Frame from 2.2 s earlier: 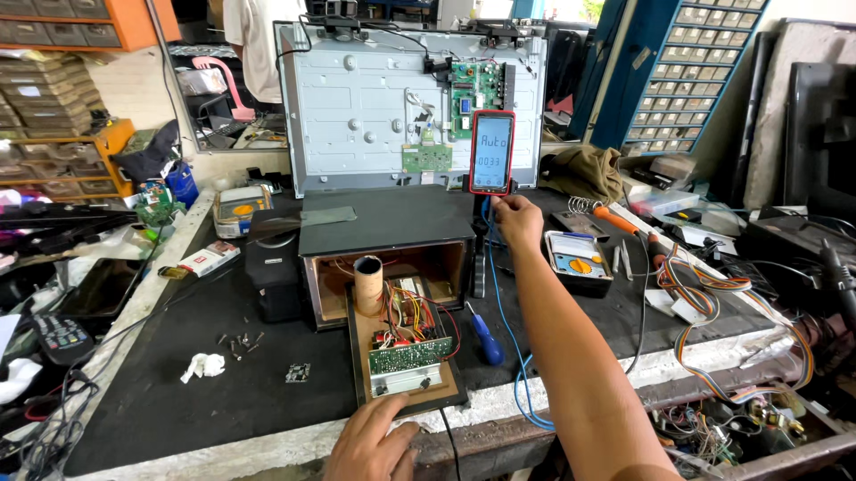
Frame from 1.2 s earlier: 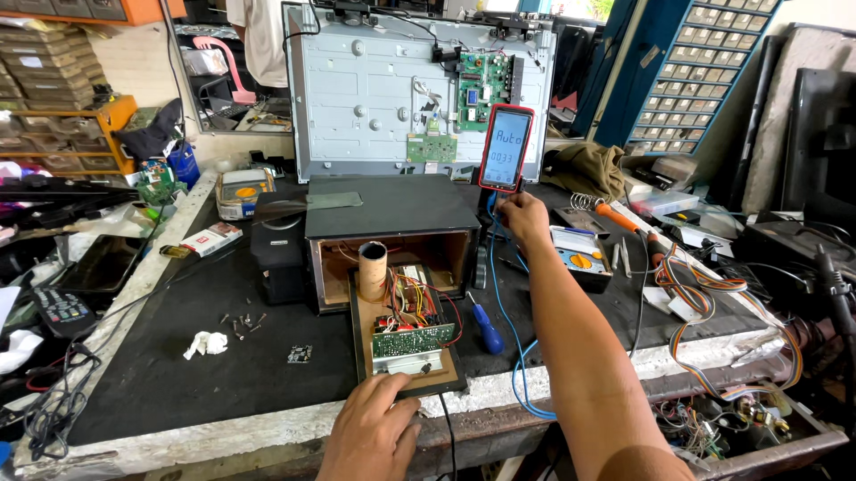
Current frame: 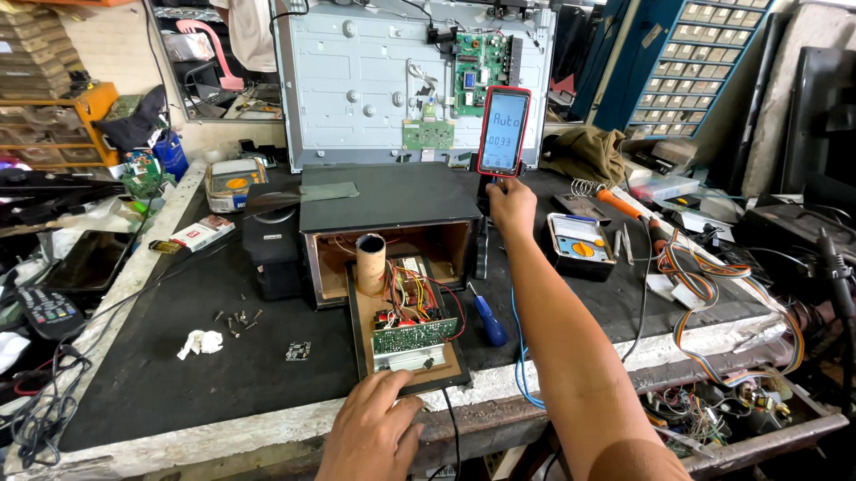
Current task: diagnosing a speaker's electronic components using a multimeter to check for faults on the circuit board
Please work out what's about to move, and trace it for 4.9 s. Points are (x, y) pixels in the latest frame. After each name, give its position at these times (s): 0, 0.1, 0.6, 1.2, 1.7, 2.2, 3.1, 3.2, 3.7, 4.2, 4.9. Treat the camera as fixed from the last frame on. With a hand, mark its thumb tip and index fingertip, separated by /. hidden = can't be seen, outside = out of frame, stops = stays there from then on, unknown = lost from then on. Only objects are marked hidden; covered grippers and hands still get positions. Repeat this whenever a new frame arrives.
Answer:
analog multimeter with orange dial: (579, 243) (579, 243) (579, 243) (579, 243) (585, 241) (615, 215) (556, 335) (556, 337) (558, 340) (568, 348) (538, 341)
blue test lead with black probe: hidden hidden hidden (531, 257) (546, 262) (546, 262) (599, 464) (601, 454) (596, 453) (575, 418) hidden
left hand: (419, 426)/(417, 408) (416, 429)/(415, 411) (417, 424)/(415, 411) (438, 411)/(435, 393) (590, 403)/(593, 378) (621, 355)/(583, 320) (554, 375)/(532, 335) (555, 374)/(534, 337) (559, 383)/(532, 340) (559, 391)/(538, 351) (537, 385)/(518, 345)
right hand: (491, 185)/(494, 195) (486, 184)/(496, 193) (492, 196)/(505, 205) (711, 162)/(717, 158) (610, 252)/(617, 261) (642, 244)/(635, 245) (597, 435)/(597, 406) (596, 435)/(593, 424) (590, 427)/(595, 425) (553, 421)/(571, 423) (610, 406)/(611, 397)

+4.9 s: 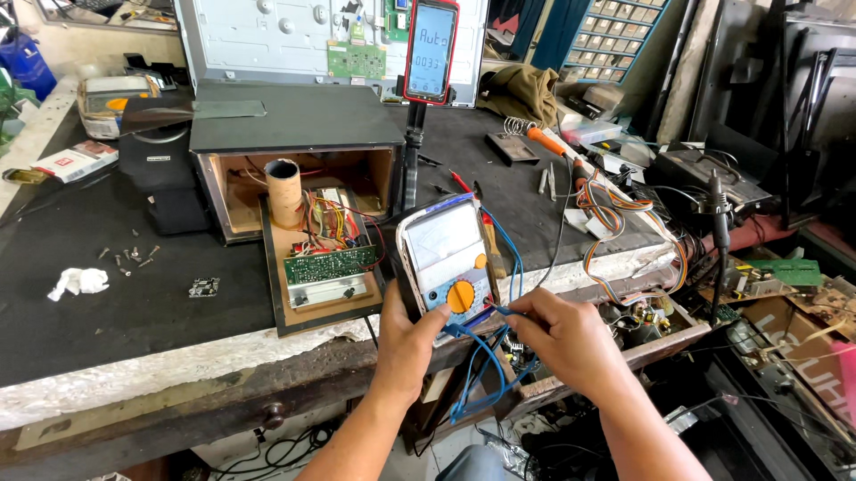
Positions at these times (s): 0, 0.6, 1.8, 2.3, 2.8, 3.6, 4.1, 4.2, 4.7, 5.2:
analog multimeter with orange dial: (448, 265) (508, 265) hidden (609, 99) (483, 143) (416, 212) stops
blue test lead with red probe: (463, 184) (459, 183) hidden hidden hidden (429, 361) (308, 436) (277, 456) (379, 402) (481, 348)
left hand: (446, 305)/(431, 271) (477, 307)/(468, 258) (521, 163)/(534, 191) (467, 267)/(469, 268) (510, 262)/(506, 257) (472, 388)/(468, 394) (355, 459)/(346, 440) (338, 454)/(341, 432) (381, 455)/(410, 424) (288, 426)/(299, 391)
right hand: (513, 322)/(515, 315) (525, 306)/(544, 264) unknown

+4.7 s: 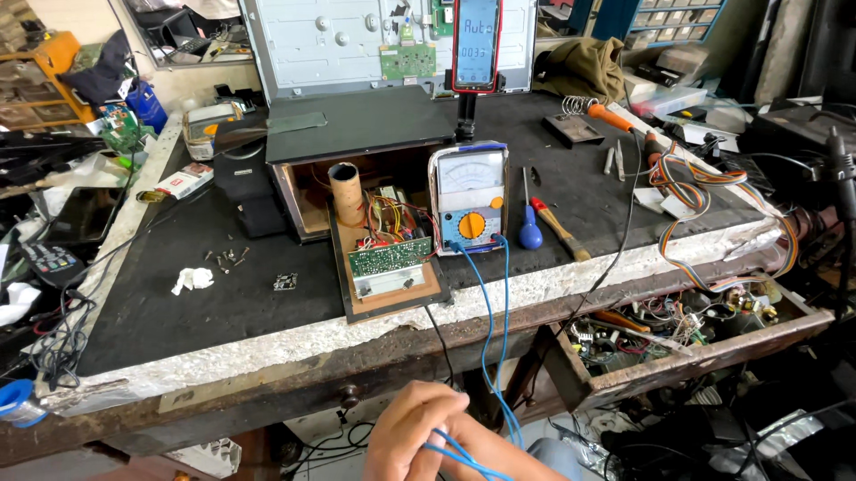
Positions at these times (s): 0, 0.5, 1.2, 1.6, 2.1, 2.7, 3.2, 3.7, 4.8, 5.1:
blue test lead with red probe: (441, 385) (542, 333) (495, 358) (499, 357) (488, 348) (463, 303) stops
blue test lead with black probe: hidden (370, 442) (420, 392) (415, 385) (407, 401) (371, 332) (398, 328) (395, 312) stops
left hand: (442, 424)/(470, 398) (359, 396)/(368, 366) (427, 420)/(416, 413) (423, 410)/(416, 407) (433, 377)/(424, 373) (385, 312)/(378, 316) (413, 303)/(409, 312) (415, 290)/(406, 298) (420, 286)/(413, 294) (420, 286)/(412, 294)
right hand: (409, 434)/(430, 447) (521, 320)/(488, 317) (466, 353)/(458, 344) (470, 348)/(460, 345) (451, 344)/(446, 339) (435, 297)/(436, 285) (431, 293)/(435, 284) stops

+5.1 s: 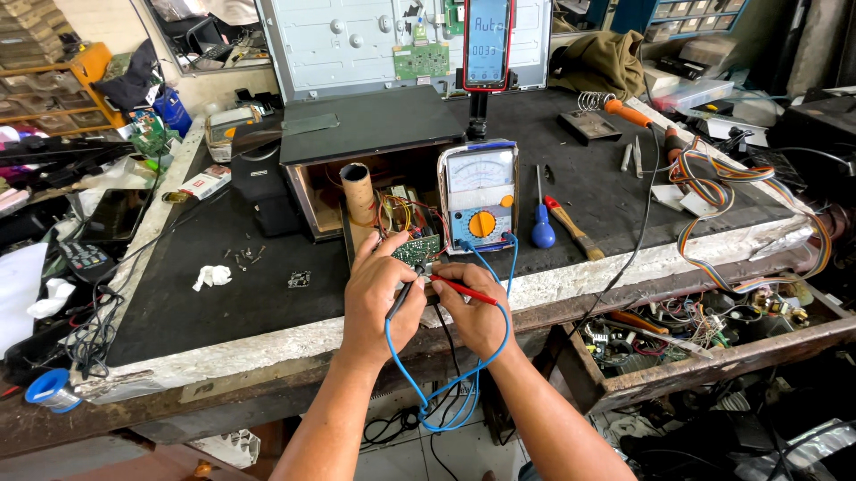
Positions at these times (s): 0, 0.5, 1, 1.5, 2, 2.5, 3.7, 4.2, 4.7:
left hand: (419, 277)/(412, 284) (424, 278)/(415, 285) (423, 277)/(417, 284) (421, 279)/(413, 287) (418, 294)/(411, 303) (417, 293)/(410, 304) (417, 290)/(410, 302) (417, 292)/(408, 303) (414, 282)/(405, 291)
right hand: (431, 286)/(437, 275) (431, 286)/(437, 275) (432, 285)/(437, 274) (431, 287)/(436, 276) (449, 281)/(453, 272) (441, 275)/(447, 264) (440, 269)/(444, 258) (441, 278)/(445, 271) (437, 285)/(437, 278)

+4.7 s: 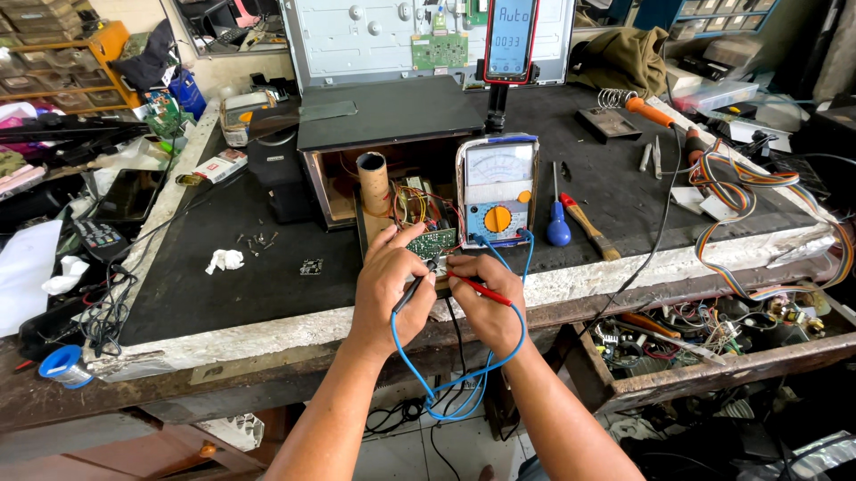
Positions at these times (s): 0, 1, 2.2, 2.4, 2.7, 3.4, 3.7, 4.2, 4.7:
blue test lead with black probe: (407, 294) (407, 293) (409, 295) (410, 296) (409, 293) (406, 288) (408, 277) stops
left hand: (430, 275)/(421, 283) (434, 272)/(425, 280) (432, 277)/(423, 285) (435, 277)/(426, 284) (431, 273)/(424, 282) (436, 267)/(430, 271) (435, 261)/(431, 262) stops
right hand: (452, 279)/(453, 272) (453, 279)/(454, 273) (455, 284)/(465, 264) (472, 279)/(481, 259) (470, 278)/(477, 262) (474, 270)/(480, 257) (465, 281)/(470, 271) (459, 284)/(460, 276) (455, 285)/(455, 280)

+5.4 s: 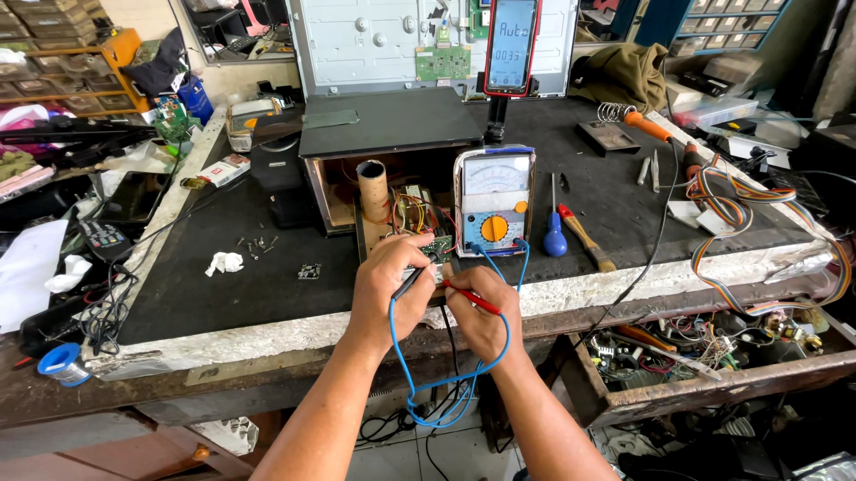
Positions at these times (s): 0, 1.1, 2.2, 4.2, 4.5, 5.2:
blue test lead with red probe: (475, 299) (492, 270) (491, 267) (395, 448) (362, 444) (363, 456)
blue test lead with black probe: (407, 283) (407, 311) (415, 311) (382, 447) (340, 444) hidden
black power cord: (452, 343) (452, 343) (452, 343) (485, 357) (465, 364) (473, 369)
left hand: (432, 266)/(427, 267) (428, 295)/(422, 304) (431, 296)/(427, 306) (393, 454)/(402, 469) (393, 430)/(404, 448) (394, 458)/(404, 472)
right hand: (452, 291)/(451, 286) (465, 259)/(469, 250) (464, 257)/(467, 249) (428, 429)/(429, 444) (427, 440)/(425, 431) (467, 432)/(477, 442)

